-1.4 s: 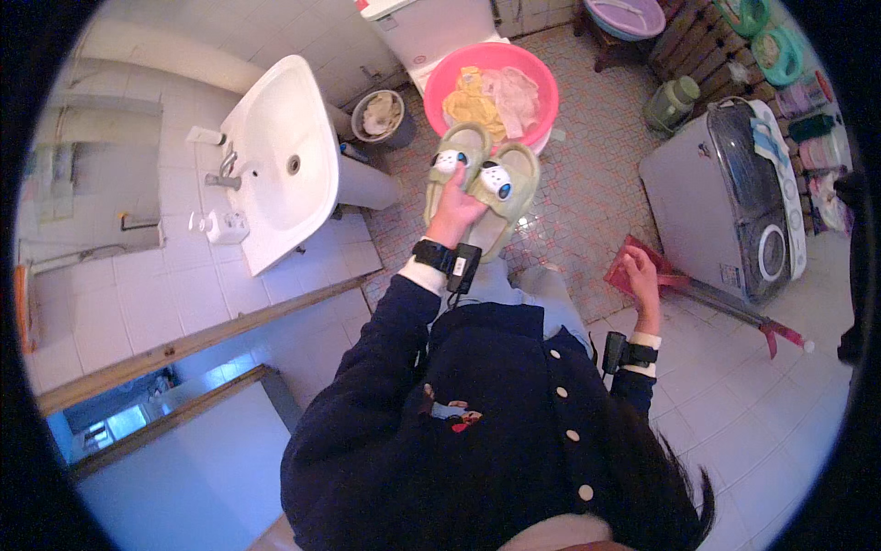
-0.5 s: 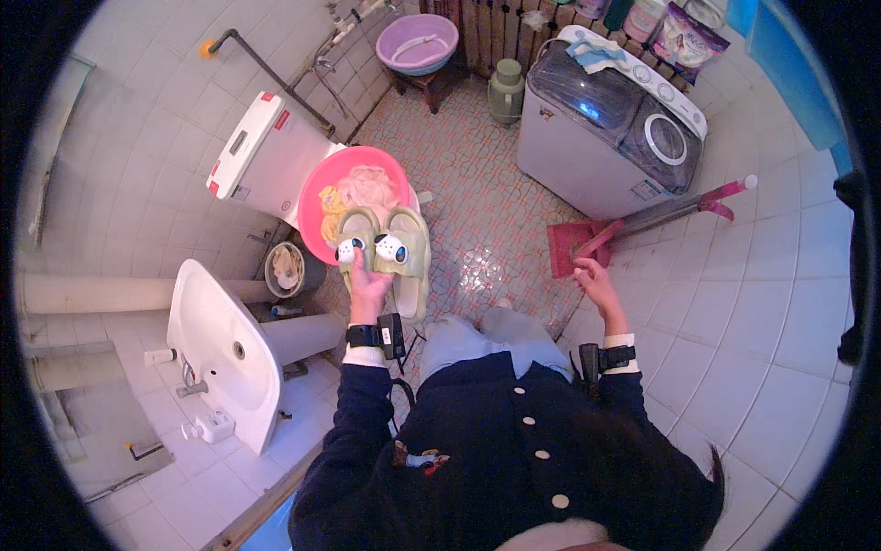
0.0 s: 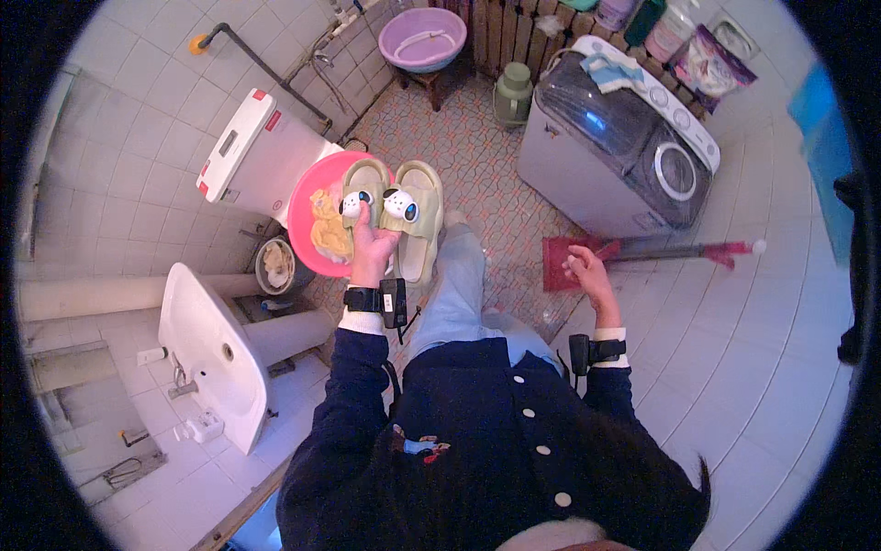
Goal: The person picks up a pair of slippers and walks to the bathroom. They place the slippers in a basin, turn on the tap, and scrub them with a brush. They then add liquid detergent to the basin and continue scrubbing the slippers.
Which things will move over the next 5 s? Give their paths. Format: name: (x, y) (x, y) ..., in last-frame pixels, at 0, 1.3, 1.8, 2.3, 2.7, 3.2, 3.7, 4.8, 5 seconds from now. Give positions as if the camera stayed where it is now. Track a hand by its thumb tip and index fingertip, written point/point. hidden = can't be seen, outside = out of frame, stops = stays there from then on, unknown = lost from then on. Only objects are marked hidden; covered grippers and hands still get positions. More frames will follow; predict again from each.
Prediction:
green slipper with dog face: (363, 197) (357, 243) (381, 205) (372, 229) (416, 340) outside outside outside outside
green slipper with dog face: (414, 216) (417, 262) (438, 237) (410, 310) (410, 409) outside outside outside outside
left hand: (391, 212)/(385, 193) (370, 245)/(391, 232) (384, 207)/(410, 199) (387, 306)/(408, 257) (422, 355)/(446, 364) outside outside outside outside
right hand: (570, 258)/(569, 249) (511, 213)/(507, 210) (537, 203)/(540, 222) (532, 385)/(518, 394) (478, 513)/(466, 506) outside outside unknown

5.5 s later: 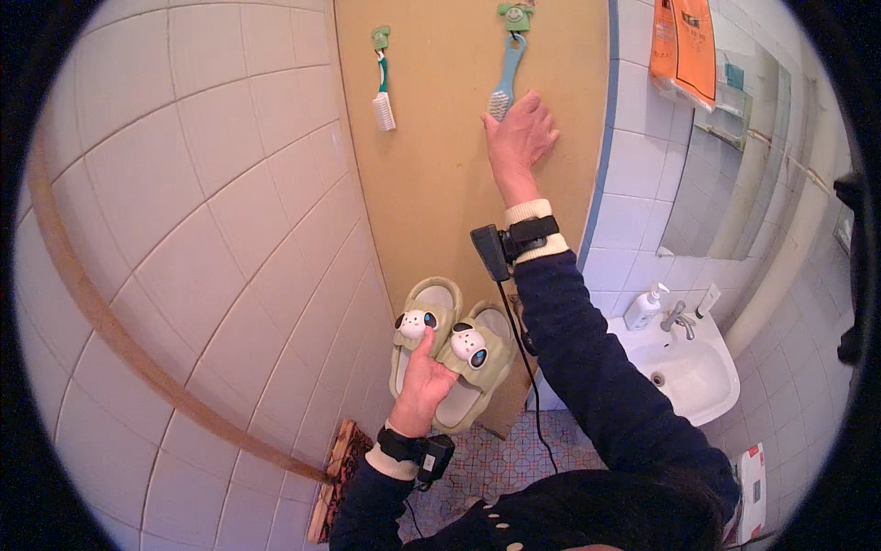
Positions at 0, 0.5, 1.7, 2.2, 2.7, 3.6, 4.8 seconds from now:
green slipper with dog face: (424, 325) (428, 329) (516, 318) (497, 256) (488, 267) (515, 380) (523, 381)
green slipper with dog face: (475, 361) (481, 361) (494, 381) (437, 298) (428, 291) (469, 402) (480, 406)
light blue scrub brush: (507, 80) (577, 43) outside (272, 398) (296, 359) hidden hidden
left hand: (429, 325)/(452, 320) (432, 327)/(456, 322) (509, 316)/(517, 347) (493, 244)/(495, 279) (482, 258)/(479, 287) (502, 371)/(501, 390) (514, 376)/(508, 396)
right hand: (491, 118)/(530, 101) (564, 44)/(562, 47) outside (273, 417)/(298, 432) (307, 363)/(309, 380) (420, 493)/(425, 501) (402, 524)/(399, 523)

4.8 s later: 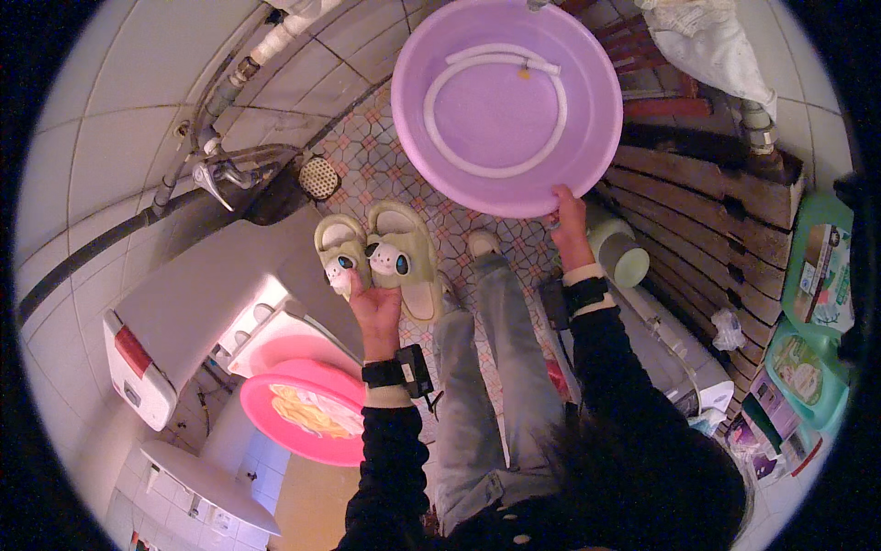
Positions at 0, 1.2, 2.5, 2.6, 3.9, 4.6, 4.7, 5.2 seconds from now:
green slipper with dog face: (343, 256) (281, 315) (582, 496) (588, 494) (525, 447) (267, 246) (272, 237) (313, 206)
green slipper with dog face: (403, 260) (358, 321) (566, 488) (568, 490) (539, 481) (342, 276) (340, 252) (368, 206)
light blue scrub brush: hidden hidden (592, 537) (592, 538) (634, 545) (543, 137) (531, 125) hidden
purple plastic basin: (507, 107) (608, 461) (667, 550) (667, 548) (688, 529) (688, 529) (688, 529) hidden
blue plastic basin: hidden (461, 46) (461, 46) (461, 46) (461, 46) (461, 46) (461, 46) (475, 29)
left hand: (349, 269)/(368, 250) (329, 338)/(304, 306) (561, 515)/(580, 478) (568, 516)/(586, 479) (509, 470)/(556, 435) (272, 259)/(295, 235) (277, 249)/(296, 226) (313, 218)/(331, 201)
right hand: (554, 183)/(553, 186) (566, 339)/(562, 332) (617, 528)/(616, 520) (618, 528)/(617, 521) (618, 549)/(618, 531) (512, 135)/(492, 148) (512, 116)/(489, 130) (508, 107)/(507, 99)

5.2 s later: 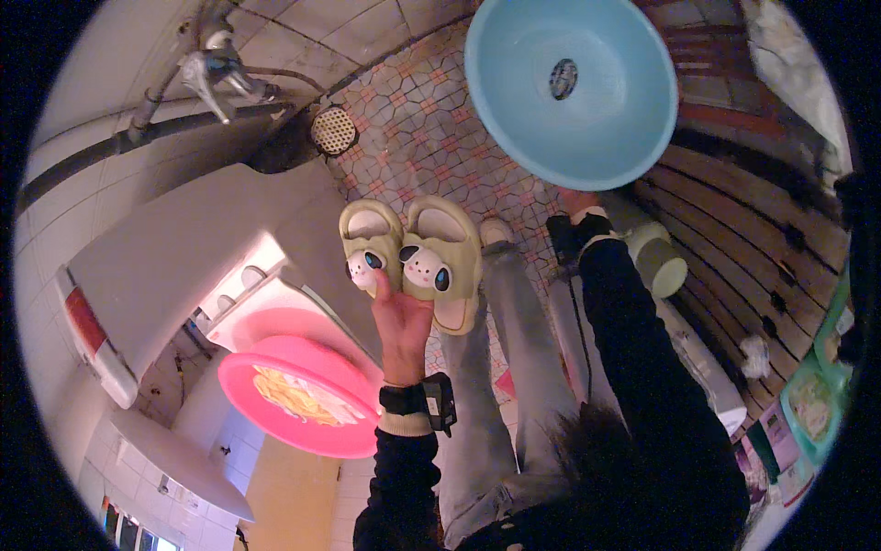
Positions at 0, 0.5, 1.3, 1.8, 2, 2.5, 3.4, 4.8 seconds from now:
green slipper with dog face: (370, 251) (366, 240) (340, 284) (342, 270) (339, 272) (338, 286) (344, 292) (329, 178)
green slipper with dog face: (442, 264) (430, 247) (400, 281) (408, 270) (409, 272) (420, 286) (422, 288) (402, 163)
light blue scrub brush: hidden hidden hidden hidden (638, 191) (670, 127) (637, 121) (547, 150)
blue plastic basin: (570, 85) (559, 90) (443, 115) (437, 107) (396, 126) stops
small red-brown wooden chair: (709, 69) (684, 62) (618, 63) (600, 56) (593, 54) (585, 64) (549, 72) (522, 68)
left hand: (373, 268)/(391, 246) (372, 258)/(387, 238) (347, 302)/(360, 278) (352, 288)/(366, 263) (346, 291)/(361, 263) (350, 309)/(365, 278) (354, 308)/(368, 279) (340, 167)/(355, 147)
right hand: (566, 167)/(565, 158) (561, 154)/(559, 147) (469, 184)/(465, 182) (505, 189)/(505, 181) (611, 170)/(615, 172) (630, 120)/(634, 133) (595, 140)/(596, 120) (521, 159)/(536, 136)

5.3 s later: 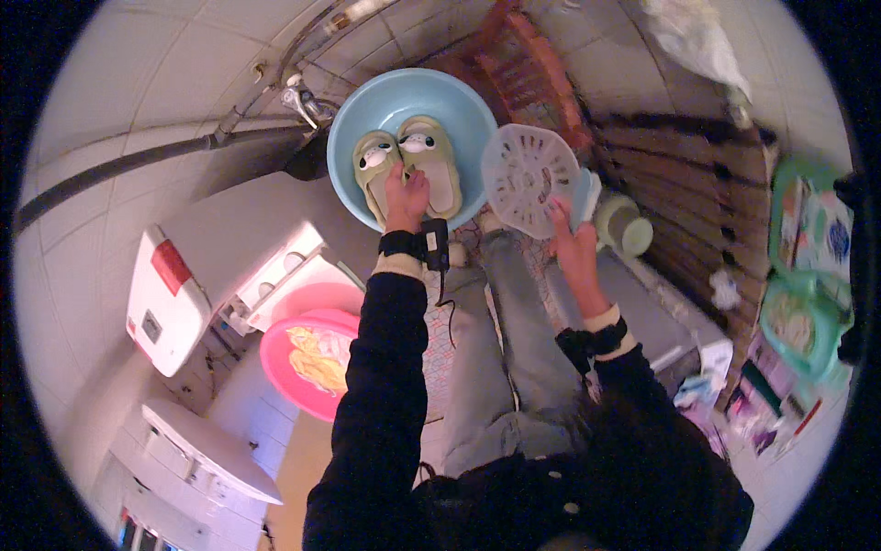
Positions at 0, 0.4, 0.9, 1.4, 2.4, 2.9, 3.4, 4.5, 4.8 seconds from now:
light blue scrub brush: (582, 202) (620, 335) (647, 490) (631, 485) (557, 243) (511, 163) (485, 165) (323, 70) (331, 62)
round perforated plastic cover: (530, 179) (567, 302) (649, 458) (644, 456) hidden hidden hidden hidden hidden
chrome tap lever: (299, 103) (299, 103) (299, 103) (299, 103) (299, 103) (315, 95) (329, 91) (339, 77) (344, 73)
left hand: (425, 175)/(417, 167) (463, 262)/(475, 259) (605, 422)/(609, 419) (629, 444)/(632, 436) (345, 123)/(311, 96) (347, 109)/(326, 88) (345, 170)/(327, 168) (394, 175)/(398, 171) (395, 172)/(397, 169)
right hand: (556, 215)/(551, 205) (598, 339)/(588, 325) (641, 489)/(639, 478) (642, 478)/(636, 466) (537, 244)/(517, 257) (494, 168)/(484, 180) (465, 157)/(457, 171) (333, 96)/(359, 80) (334, 93)/(360, 81)

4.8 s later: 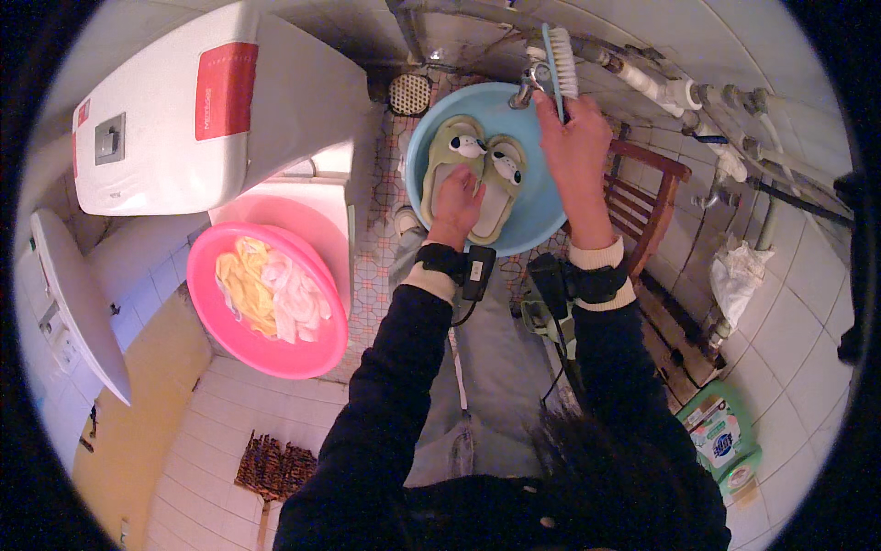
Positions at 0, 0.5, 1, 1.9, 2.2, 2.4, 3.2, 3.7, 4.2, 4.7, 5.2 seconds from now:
green slipper with dog face: (454, 158) (453, 155) (455, 155) (467, 159) (463, 162) (463, 160) (445, 160) (457, 157) (452, 159) (462, 171) (463, 180)
light blue scrub brush: (559, 69) (578, 130) (577, 80) (547, 176) (516, 154) (510, 147) (511, 147) (511, 119) (523, 143) (576, 90) (527, 59)
left hand: (464, 170)/(466, 168) (470, 172)/(466, 172) (476, 173)/(466, 171) (476, 170)/(467, 158) (475, 169)/(469, 158) (477, 159)/(475, 148) (481, 155)/(472, 143) (487, 144)/(476, 132) (487, 145)/(477, 138) (484, 153)/(468, 147) (479, 161)/(468, 155)
right hand: (536, 96)/(556, 107) (553, 134)/(543, 139) (538, 111)/(552, 91) (543, 194)/(546, 183) (526, 180)/(526, 150) (521, 181)/(520, 146) (527, 175)/(514, 142) (533, 175)/(529, 137) (540, 180)/(534, 150) (569, 139)/(586, 119) (546, 102)/(556, 74)

